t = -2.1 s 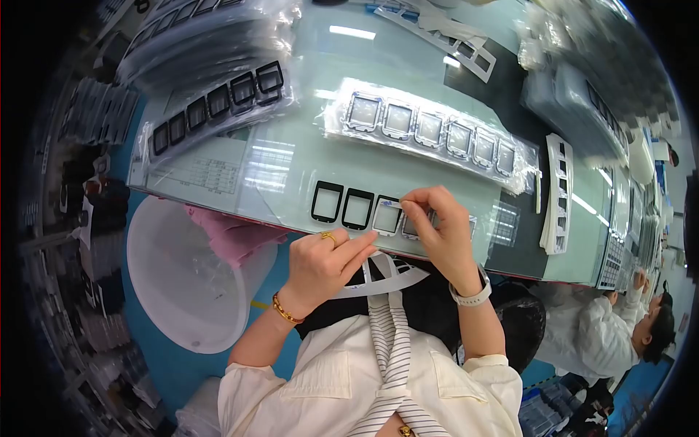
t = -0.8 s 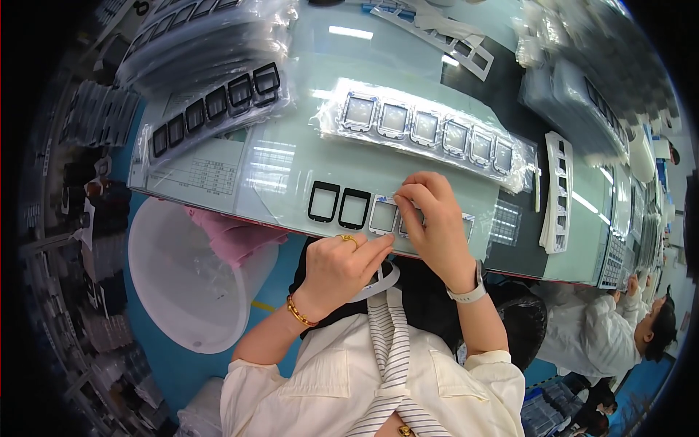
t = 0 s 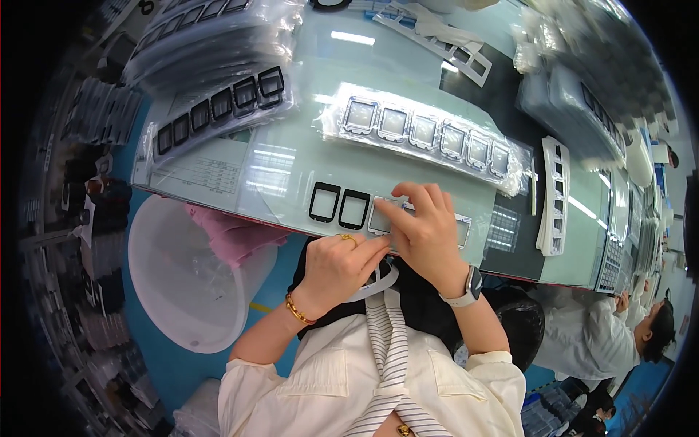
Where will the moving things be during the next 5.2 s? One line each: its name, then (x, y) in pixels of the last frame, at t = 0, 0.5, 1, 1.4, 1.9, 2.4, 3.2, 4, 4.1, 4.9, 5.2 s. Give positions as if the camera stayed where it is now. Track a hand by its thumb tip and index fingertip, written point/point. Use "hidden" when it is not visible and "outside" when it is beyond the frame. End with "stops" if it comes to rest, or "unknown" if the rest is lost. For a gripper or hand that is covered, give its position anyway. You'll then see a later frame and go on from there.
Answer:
white adhesive backing sheet: (374, 282) (372, 281) (361, 282) (346, 292) (338, 268) (336, 267) (340, 264) (348, 264) (349, 264) (349, 266) (345, 289)
white adhesive frame: hidden hidden hidden (354, 277) (357, 212) stops
left hand: (383, 249)/(385, 240) (356, 270)/(358, 251) (347, 264)/(346, 259) (339, 257)/(334, 260) (338, 247)/(340, 238) (339, 244)/(344, 233) (337, 244)/(347, 229) unknown
right hand: (403, 218)/(383, 202) (395, 271)/(387, 260) (370, 271)/(369, 262) (369, 270)/(364, 264) (378, 201)/(377, 198) (376, 201)/(377, 196) (376, 201)/(376, 196) (376, 199)/(375, 190) (376, 199)/(375, 190) (395, 216)/(373, 197) (372, 273)/(349, 246)

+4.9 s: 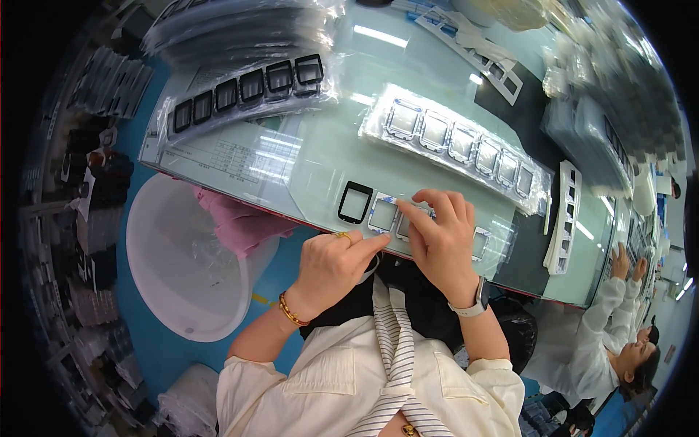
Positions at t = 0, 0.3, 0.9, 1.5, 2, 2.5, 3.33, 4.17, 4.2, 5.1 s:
white adhesive backing sheet: (371, 269) (369, 293) (366, 281) (330, 279) (331, 275) (331, 275) (336, 279) (358, 273) (372, 265) hidden
left hand: (374, 249)/(387, 237) (377, 270)/(375, 239) (368, 272)/(358, 265) (344, 242)/(338, 239) (348, 238)/(348, 227) (345, 238)/(349, 222) (354, 238)/(361, 227) (358, 247)/(366, 232) (364, 258)/(371, 241) (173, 167)/(169, 167)
right hand: (421, 222)/(404, 202) (395, 277)/(377, 250) (384, 264)/(375, 255) (382, 192)/(384, 189) unknown

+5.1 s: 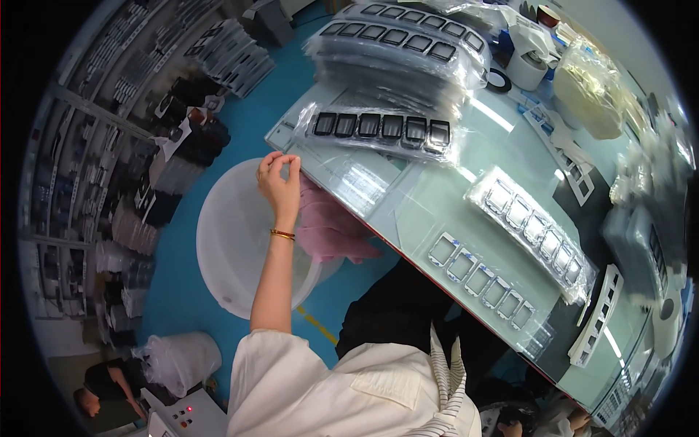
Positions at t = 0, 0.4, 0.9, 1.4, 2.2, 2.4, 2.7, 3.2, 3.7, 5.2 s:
clear strip of six black frames: (486, 286) (486, 286) (486, 286) (486, 286) (486, 286) (486, 286) (476, 283) (533, 234) (527, 229) (533, 231)
clear strip of six black frames: (380, 127) (380, 127) (380, 127) (380, 127) (380, 127) (380, 127) (380, 127) (380, 127) (380, 127) (361, 133)
white adhesive frame: hidden hidden hidden (470, 278) (470, 278) (470, 278) (470, 278) (523, 225) (515, 222) (524, 224)
white adhesive frame: (461, 265) (461, 265) (461, 265) (461, 265) (461, 265) (461, 265) (461, 265) (503, 210) (498, 207) (508, 209)
white adhesive frame: (442, 249) (442, 249) (442, 249) (442, 249) (442, 249) (442, 249) (442, 249) (485, 194) (482, 193) (488, 193)
transparent cover film: (339, 186) (415, 239) (473, 238) (498, 267) (467, 281) (468, 281) (472, 280) (530, 232) (521, 227) hidden
left hand: (288, 169)/(284, 167) (312, 163)/(310, 160) (408, 236)/(418, 223) (408, 241)/(419, 228) (432, 269)/(447, 233) (420, 258)/(431, 221) (423, 258)/(430, 213) (461, 189)/(462, 152) (460, 194)/(470, 179) (398, 146)/(389, 119)
right hand: (512, 421)/(520, 413) (527, 358)/(529, 345) (535, 268)/(533, 259) (577, 314)/(578, 308) (487, 312)/(513, 284) (514, 317)/(539, 298) (524, 315)/(531, 322) (585, 274)/(583, 283) (573, 266)/(585, 263) (521, 308)/(524, 306)

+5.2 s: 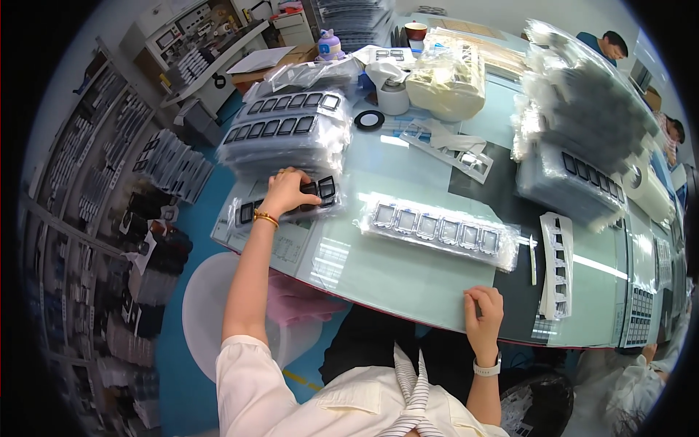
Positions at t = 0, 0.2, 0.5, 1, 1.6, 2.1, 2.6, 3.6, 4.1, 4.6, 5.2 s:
clear strip of six black frames: (286, 201) (286, 201) (286, 219) (403, 283) (404, 288) stops
white adhesive backing sheet: (559, 264) (559, 264) (559, 264) (559, 264) (559, 264) (559, 264) (559, 264) (559, 264) (555, 260) (557, 262) (415, 341)
transparent cover film: hidden hidden hidden hidden (408, 293) (408, 294) (406, 286) (287, 257) (240, 254) (253, 237) hidden
left hand: (317, 202)/(306, 183) (315, 203)/(303, 180) (299, 216)/(308, 193) (430, 292)/(453, 277) (458, 324)/(465, 318) (459, 323)/(465, 319) (448, 294)/(450, 294) (228, 241)/(237, 227) (206, 240)/(213, 229) (194, 226)/(202, 212) (408, 312)/(423, 273)
right hand: (469, 298)/(469, 295) (469, 298)/(469, 295) (468, 299)/(470, 296) (472, 306)/(474, 301) (473, 325)/(477, 325) (471, 326)/(475, 326) (473, 326)/(486, 316) (491, 305)/(500, 310) (546, 292)/(554, 287) (558, 287)/(564, 287) (449, 354)/(445, 345)

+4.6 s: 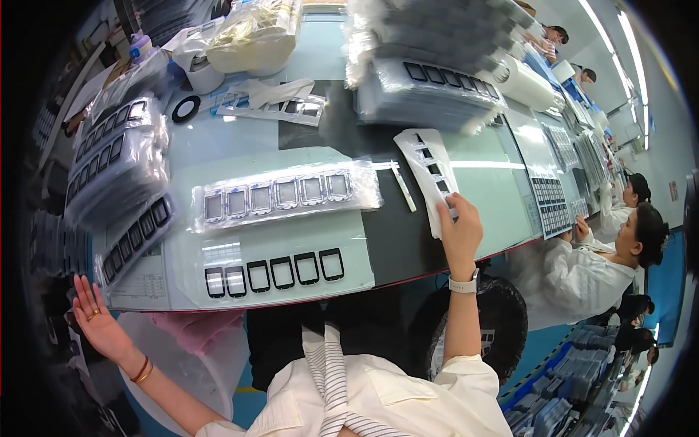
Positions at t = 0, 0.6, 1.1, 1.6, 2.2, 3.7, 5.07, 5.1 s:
white adhesive backing sheet: (433, 178) (296, 331) (312, 324) (313, 334) (310, 328) stops
white adhesive frame: hidden hidden hidden (342, 341) (332, 265) stops
left hand: (78, 311)/(76, 292) (276, 303)/(270, 255) (308, 310)/(318, 286) (314, 304)/(308, 305) (329, 300)/(328, 289) (333, 296)/(338, 283) (326, 294)/(329, 282) (326, 294)/(330, 282)
right hand: (442, 203)/(451, 200) (345, 327)/(334, 320) (345, 301)/(339, 290) (366, 324)/(364, 327) (347, 250)/(348, 248) (346, 250)/(346, 247) stops

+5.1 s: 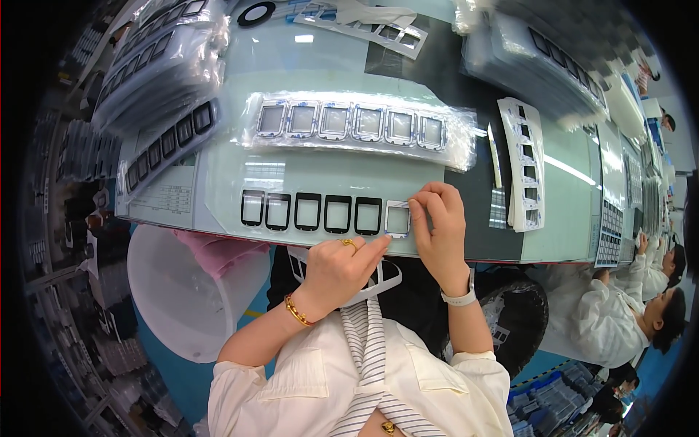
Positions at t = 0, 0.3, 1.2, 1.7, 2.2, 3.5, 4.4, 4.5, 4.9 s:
white adhesive backing sheet: (354, 284) (354, 283) (370, 291) (356, 295) (341, 283) stops
left hand: (378, 250)/(387, 239) (378, 251)/(386, 239) (387, 272)/(390, 241) (362, 271)/(361, 266) (354, 257)/(355, 249) (368, 255)/(376, 239) (354, 247)/(357, 237) stops
right hand: (414, 203)/(416, 199) (418, 210)/(415, 201) (406, 274)/(398, 262) (388, 272)/(387, 264) (395, 207)/(397, 204) (388, 204)/(390, 201) (388, 199)/(388, 194) (388, 199)/(388, 194) (401, 213)/(386, 197)

